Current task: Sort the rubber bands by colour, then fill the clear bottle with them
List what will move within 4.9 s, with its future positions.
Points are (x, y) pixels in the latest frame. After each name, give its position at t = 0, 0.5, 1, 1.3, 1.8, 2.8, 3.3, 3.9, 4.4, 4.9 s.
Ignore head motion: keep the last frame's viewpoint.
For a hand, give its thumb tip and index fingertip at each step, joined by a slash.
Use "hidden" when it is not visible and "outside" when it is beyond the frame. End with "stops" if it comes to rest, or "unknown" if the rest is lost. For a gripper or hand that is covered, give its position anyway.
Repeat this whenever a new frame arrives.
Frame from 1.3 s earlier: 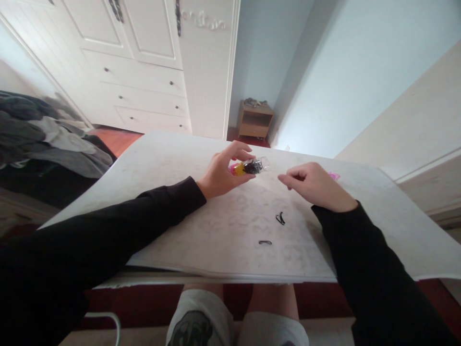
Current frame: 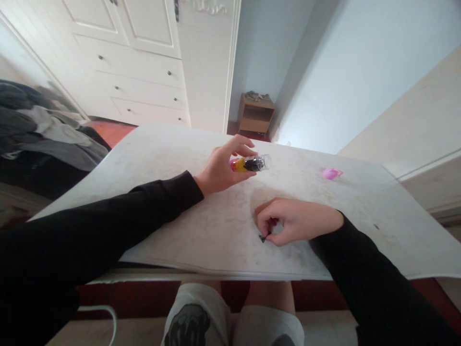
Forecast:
clear bottle with coloured rubber bands: (249, 164) (249, 164) (250, 165) (250, 166) (251, 170) (253, 161) (254, 162) (253, 171) stops
pink bottle cap: (330, 174) (330, 174) (330, 174) (330, 174) (330, 174) (328, 175) (307, 155) (284, 164) stops
small bunch of black rubber bands: (263, 238) (269, 206) (267, 233) (266, 217) (269, 171) hidden hidden hidden hidden hidden
black rubber band: (262, 240) (262, 240) (263, 236) (261, 217) (266, 171) hidden hidden hidden hidden hidden
left hand: (252, 173)/(254, 152) (253, 173)/(255, 152) (253, 174)/(255, 154) (252, 174)/(255, 153) (255, 179)/(258, 157) (256, 166)/(250, 143) (257, 175)/(256, 161) (257, 179)/(262, 164) stops
right hand: (271, 238)/(272, 242) (268, 211)/(272, 212) (271, 238)/(269, 237) (270, 213)/(272, 215) (269, 171)/(270, 171) (326, 173)/(326, 164) (303, 158)/(307, 149) (283, 172)/(283, 159) (282, 173)/(279, 164) (301, 153)/(281, 174)

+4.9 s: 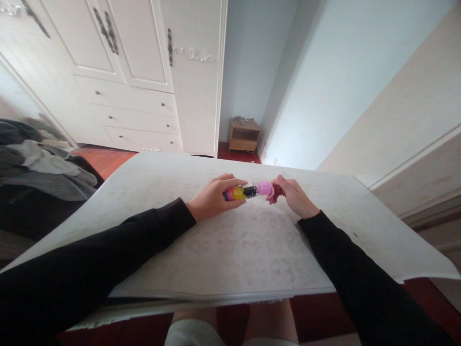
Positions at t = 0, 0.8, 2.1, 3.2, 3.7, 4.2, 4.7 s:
clear bottle with coloured rubber bands: (241, 193) (242, 194) (241, 191) (243, 198) (245, 194) (251, 188) (275, 170)
pink bottle cap: (265, 188) (264, 189) (262, 185) (265, 189) (267, 184) (268, 172) (283, 156)
left hand: (244, 200)/(247, 185) (244, 202)/(248, 187) (244, 199)/(247, 185) (248, 201)/(249, 201) (252, 199)/(253, 195) (248, 192)/(243, 181) (239, 191)/(238, 181)
right hand: (278, 175)/(265, 193) (269, 183)/(263, 186) (274, 183)/(262, 171) (264, 192)/(256, 183) (266, 188)/(260, 182) (253, 185)/(253, 180) (276, 169)/(277, 162)

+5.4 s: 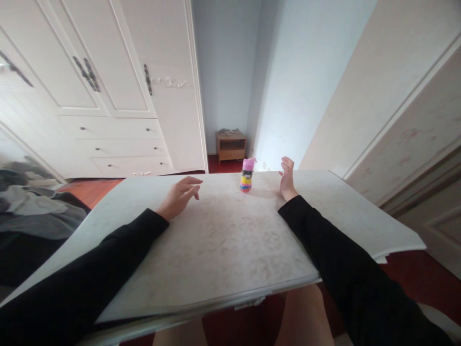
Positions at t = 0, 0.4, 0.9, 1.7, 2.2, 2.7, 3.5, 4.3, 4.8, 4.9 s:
left hand: (201, 186)/(198, 198) (201, 186)/(200, 202) (198, 197)/(206, 181) (200, 211)/(215, 182) (202, 210)/(216, 184) (202, 211)/(216, 184) (202, 212)/(215, 185) (202, 213)/(216, 186) (204, 210)/(216, 186) (204, 210)/(215, 186)
right hand: (282, 163)/(282, 157) (269, 173)/(270, 159) (264, 178)/(261, 161) (264, 176)/(263, 161) (266, 174)/(268, 160) (265, 176)/(267, 161) (271, 180)/(269, 156) (268, 179)/(267, 159) (266, 180)/(265, 161) (267, 182)/(265, 162)

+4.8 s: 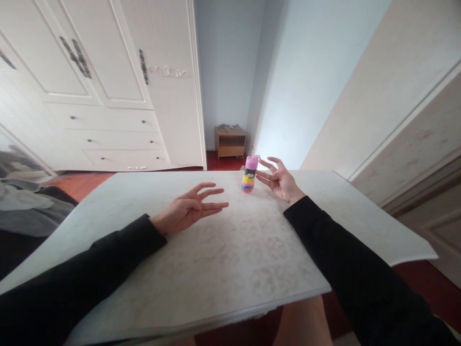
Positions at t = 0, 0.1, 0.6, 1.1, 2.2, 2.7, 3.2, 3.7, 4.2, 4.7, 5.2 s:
left hand: (203, 213)/(216, 187) (203, 213)/(216, 186) (201, 218)/(213, 186) (199, 217)/(212, 186) (206, 192)/(215, 181) (214, 210)/(225, 189) (227, 229)/(246, 212) (226, 230)/(244, 211) (225, 229)/(238, 224) (223, 228)/(239, 224) (226, 229)/(241, 220)
right hand: (271, 180)/(270, 160) (271, 182)/(270, 161) (268, 184)/(268, 164) (267, 183)/(267, 166) (266, 170)/(264, 162) (304, 151)/(284, 142) (258, 186)/(225, 178) (254, 188)/(223, 181) (254, 188)/(225, 180) (254, 187)/(225, 179) (252, 188)/(222, 182)

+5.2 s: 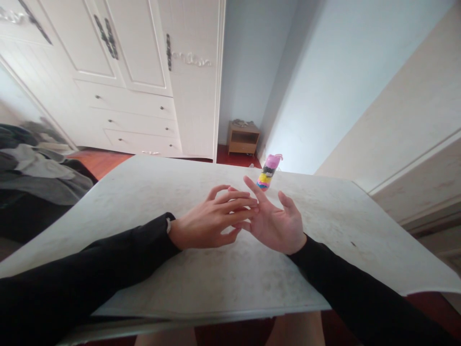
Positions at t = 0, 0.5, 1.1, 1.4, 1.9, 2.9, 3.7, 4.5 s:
clear bottle with coloured rubber bands: (266, 177) (266, 177) (266, 177) (266, 177) (266, 177) (266, 177) (237, 200) (238, 201)
pink bottle cap: (273, 161) (273, 161) (273, 161) (273, 161) (273, 161) (273, 161) (266, 192) (263, 197)
left hand: (240, 225)/(258, 219) (239, 227)/(254, 224) (238, 226)/(253, 229) (238, 226)/(252, 229) (236, 229)/(251, 230) (233, 209)/(245, 210) (239, 212)/(237, 196) (240, 206)/(235, 203)
right hand: (276, 188)/(243, 178) (276, 187)/(243, 178) (276, 188)/(244, 177) (276, 188)/(243, 178) (259, 197)/(237, 202) (272, 177)/(281, 167) (251, 193)/(256, 192) (258, 190)/(258, 191)

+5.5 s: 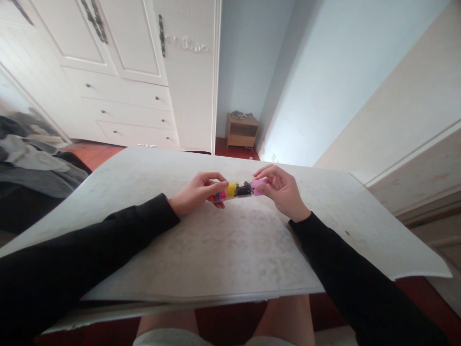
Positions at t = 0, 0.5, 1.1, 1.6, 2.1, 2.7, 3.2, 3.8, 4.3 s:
clear bottle with coloured rubber bands: (234, 190) (231, 186) (231, 187) (222, 179) (192, 157) (194, 171) (196, 164) (196, 162) (204, 161)
pink bottle cap: (259, 186) (257, 180) (260, 183) (288, 168) (292, 175) (287, 178) stops
left hand: (234, 183)/(227, 189) (231, 180)/(224, 186) (232, 181)/(226, 187) (222, 173)/(220, 178) (194, 149)/(185, 148) (205, 181)/(208, 162) (204, 185)/(204, 178) (208, 172)/(207, 169) (209, 174)/(211, 162)
right hand: (255, 186)/(257, 180) (253, 188)/(251, 175) (249, 188)/(251, 179) (276, 171)/(280, 165) (285, 178)/(288, 171) (287, 174)/(288, 167) (279, 171)/(279, 165) (221, 187)/(220, 182) (196, 180)/(197, 173)

